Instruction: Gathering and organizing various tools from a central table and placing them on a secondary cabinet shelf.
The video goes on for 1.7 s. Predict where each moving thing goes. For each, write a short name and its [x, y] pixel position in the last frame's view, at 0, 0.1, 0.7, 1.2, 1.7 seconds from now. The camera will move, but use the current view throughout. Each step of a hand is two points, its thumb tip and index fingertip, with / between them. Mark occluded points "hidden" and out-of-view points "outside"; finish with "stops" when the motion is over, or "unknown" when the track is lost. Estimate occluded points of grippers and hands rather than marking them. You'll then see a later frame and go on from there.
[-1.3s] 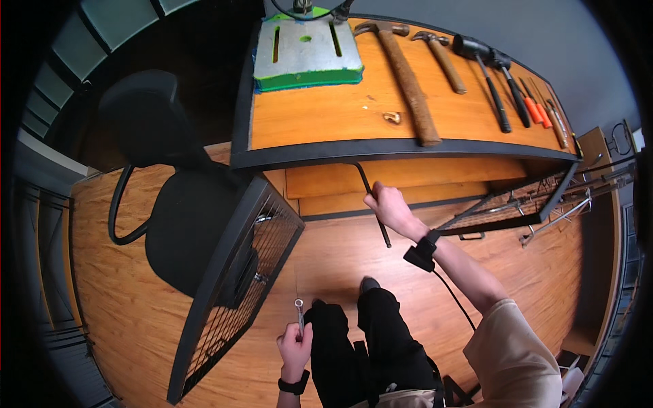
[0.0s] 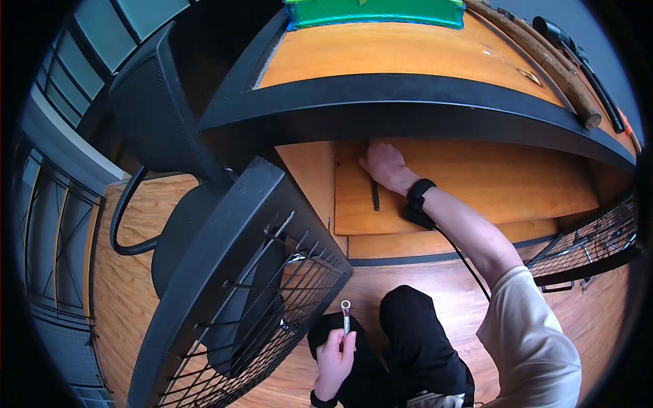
small silver wrench: [346, 326] [345, 325] [348, 325] [371, 309] [390, 315]
left hand: [352, 334]/[349, 338] [351, 333]/[348, 337] [353, 330]/[351, 330] [375, 326]/[371, 311] [390, 321]/[385, 313]
right hand: [362, 160]/[372, 160] [361, 160]/[372, 160] [367, 158]/[381, 161] [390, 277]/[398, 267] [411, 312]/[404, 308]

